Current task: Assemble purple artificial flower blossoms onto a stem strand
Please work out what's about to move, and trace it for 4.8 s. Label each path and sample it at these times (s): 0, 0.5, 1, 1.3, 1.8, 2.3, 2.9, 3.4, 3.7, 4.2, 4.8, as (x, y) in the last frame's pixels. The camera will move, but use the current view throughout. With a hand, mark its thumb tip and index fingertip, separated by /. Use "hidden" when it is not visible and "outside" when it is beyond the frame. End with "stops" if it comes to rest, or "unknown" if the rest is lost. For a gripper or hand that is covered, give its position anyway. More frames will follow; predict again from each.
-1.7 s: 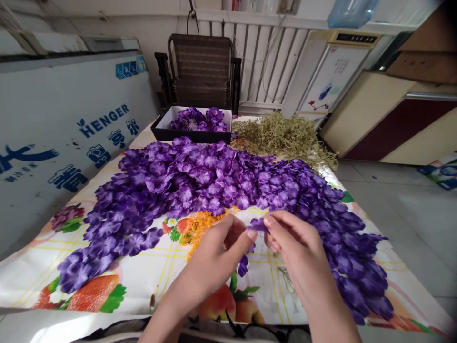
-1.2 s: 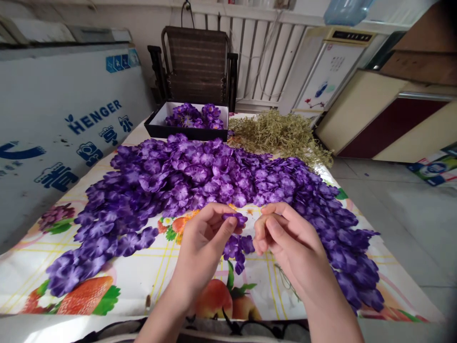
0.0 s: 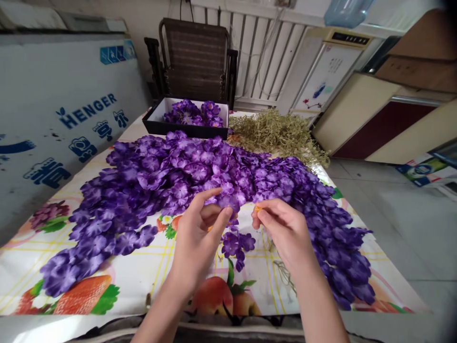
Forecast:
small purple petal piece: (228, 202) (248, 215) (249, 219) (251, 221) (258, 218) (257, 224) (249, 229) (248, 235) (251, 241) (258, 254) (259, 282)
large purple petal piece: (197, 272) (197, 272) (197, 272) (197, 272) (197, 272) (197, 272) (197, 272) (194, 275) (193, 269) (228, 253) (244, 275)
left hand: (232, 207)/(225, 194) (247, 218)/(247, 220) (247, 225)/(256, 221) (248, 228)/(257, 223) (187, 247)/(186, 247) (185, 269)/(183, 273) (180, 270)/(187, 272) (184, 273)/(182, 273) (183, 267)/(178, 283) (221, 257)/(222, 262) (246, 278)/(249, 289)
right hand: (257, 210)/(255, 208) (251, 226)/(252, 227) (252, 224)/(253, 227) (250, 223)/(256, 228) (255, 217)/(252, 218) (256, 222)/(253, 221) (249, 224)/(245, 225) (248, 231)/(245, 231) (250, 236)/(248, 237) (255, 257)/(258, 252) (259, 275)/(252, 290)

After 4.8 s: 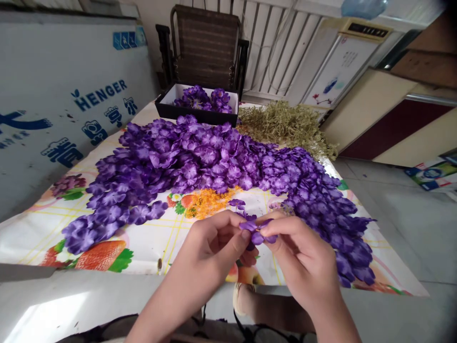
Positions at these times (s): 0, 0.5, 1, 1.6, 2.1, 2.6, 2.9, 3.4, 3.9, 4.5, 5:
large purple petal piece: (253, 232) (251, 235) (302, 228) (328, 212) (324, 213) (316, 239) (315, 245) (308, 241) (299, 239) hidden hidden
stem strand with purple blossoms: (243, 224) (243, 224) (243, 224) (243, 225) (251, 210) (268, 209) (282, 217) (278, 215) (275, 222) (246, 194) (243, 201)
left hand: (256, 231)/(257, 242) (249, 233)/(249, 247) (210, 205)/(214, 216) (222, 228)/(236, 222) (238, 207)/(236, 210) (253, 206)/(251, 207) (284, 227)/(298, 227) (290, 230)/(313, 229) (287, 232)/(290, 241) (239, 183)/(245, 183) (235, 177)/(239, 180)
right hand: (267, 232)/(261, 239) (258, 238)/(255, 248) (300, 230)/(300, 226) (334, 216)/(328, 206) (330, 217)/(323, 207) (316, 237)/(322, 236) (316, 242)/(332, 249) (311, 232)/(319, 243) (291, 228)/(307, 237) (287, 201)/(279, 187) (276, 215)/(264, 203)

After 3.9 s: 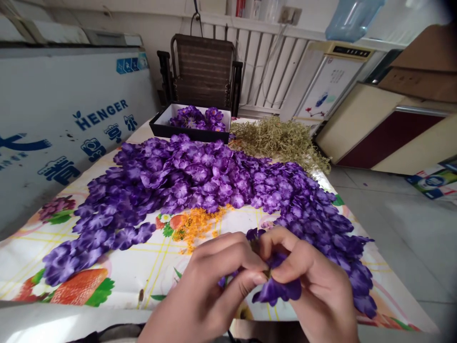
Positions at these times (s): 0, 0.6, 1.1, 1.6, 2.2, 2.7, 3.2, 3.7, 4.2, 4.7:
stem strand with purple blossoms: (257, 257) (231, 223) (229, 232) (230, 239) (217, 242) (217, 250) (222, 246) (232, 247) (235, 241) (232, 257)
left hand: (264, 276)/(265, 288) (221, 215)/(226, 214) (217, 208)/(221, 210) (220, 211)/(221, 211) (216, 212)/(215, 217) (217, 223)/(223, 226) (214, 225)/(211, 224) (233, 236)/(230, 229) (237, 236)/(236, 235) (228, 229)/(232, 233)
right hand: (267, 273)/(278, 290) (268, 235)/(260, 220) (258, 250)/(247, 235) (271, 246)/(248, 253) (250, 238)/(243, 231) (232, 239)/(236, 225) (239, 230)/(242, 233) (246, 220)/(249, 227) (247, 215)/(250, 226) (240, 226)/(242, 233)

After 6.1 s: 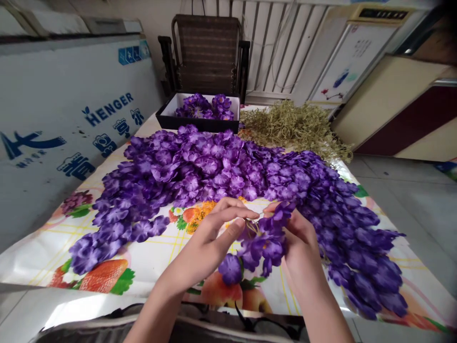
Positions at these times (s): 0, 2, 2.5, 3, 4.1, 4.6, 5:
stem strand with purple blossoms: (264, 238) (253, 219) (251, 218) (262, 232) (240, 283) (246, 265) (232, 285)
right hand: (265, 215)/(266, 215) (280, 212)/(276, 220) (273, 216)/(273, 217) (268, 215)/(270, 216) (253, 251)/(250, 267) (251, 251)/(245, 252) (243, 253)/(243, 260)

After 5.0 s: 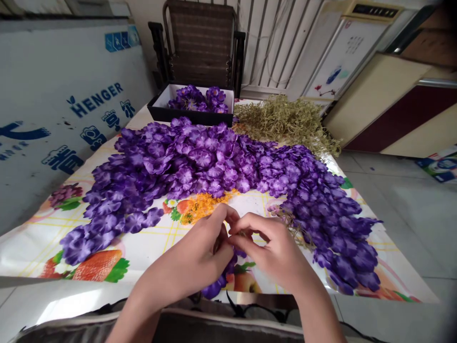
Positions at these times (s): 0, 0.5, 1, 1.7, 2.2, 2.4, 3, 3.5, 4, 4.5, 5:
stem strand with purple blossoms: (223, 267) (208, 245) (209, 231) (196, 229) (192, 231) (196, 232) (210, 236) (208, 245) (210, 256) (218, 265) (212, 280)
small purple petal piece: hidden (254, 222) (254, 216) (215, 194) (213, 195) (216, 198) (228, 204) (229, 212) (233, 220) (237, 225) (246, 219)
orange flower stamen: hidden hidden hidden hidden (231, 213) (233, 212) (246, 207) (232, 207) (236, 217) hidden hidden
left hand: (228, 242)/(240, 235) (229, 216)/(226, 234) (230, 205)/(229, 219) (215, 194)/(205, 209) (211, 196)/(206, 208) (213, 198)/(208, 212) (226, 205)/(220, 220) (230, 212)/(229, 225) (231, 220)/(230, 235) (235, 232)/(232, 249) (217, 257)/(222, 247)
right hand: (234, 238)/(233, 244) (262, 203)/(261, 204) (257, 214)/(257, 216) (235, 213)/(233, 210) (234, 216)/(228, 215) (237, 216)/(230, 211) (243, 209)/(243, 207) (232, 215)/(231, 211) (236, 220)/(235, 221) (238, 226)/(239, 220) (244, 214)/(245, 217)

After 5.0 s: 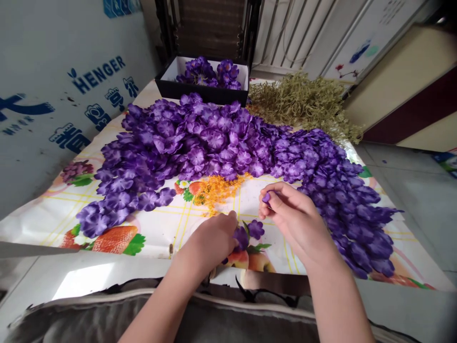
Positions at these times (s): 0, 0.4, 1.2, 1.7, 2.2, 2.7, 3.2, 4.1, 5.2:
stem strand with purple blossoms: (225, 257) (225, 250) (229, 226) (236, 223) (236, 219) (232, 212) (236, 205) (249, 217) (243, 219)
small purple petal piece: (267, 197) (271, 192) (270, 196) (273, 193) (284, 183) (292, 176) (290, 177) (281, 182) (280, 181)
large purple petal piece: (240, 237) (237, 231) (256, 199) (256, 198) (260, 189) (258, 176) (259, 180) (274, 186) (273, 185)
left hand: (230, 236)/(233, 227) (228, 228)/(229, 232) (248, 199)/(241, 211) (250, 199)/(240, 210) (251, 187)/(238, 203) (245, 177)/(231, 192) (250, 180)/(240, 193) (266, 184)/(267, 193) (267, 187)/(260, 193)
right hand: (265, 192)/(265, 196) (269, 192)/(268, 190) (267, 196)/(263, 196) (270, 194)/(266, 194) (282, 182)/(281, 180) (288, 176)/(286, 172) (283, 178)/(287, 174) (275, 194)/(275, 189) (275, 192)/(276, 189)

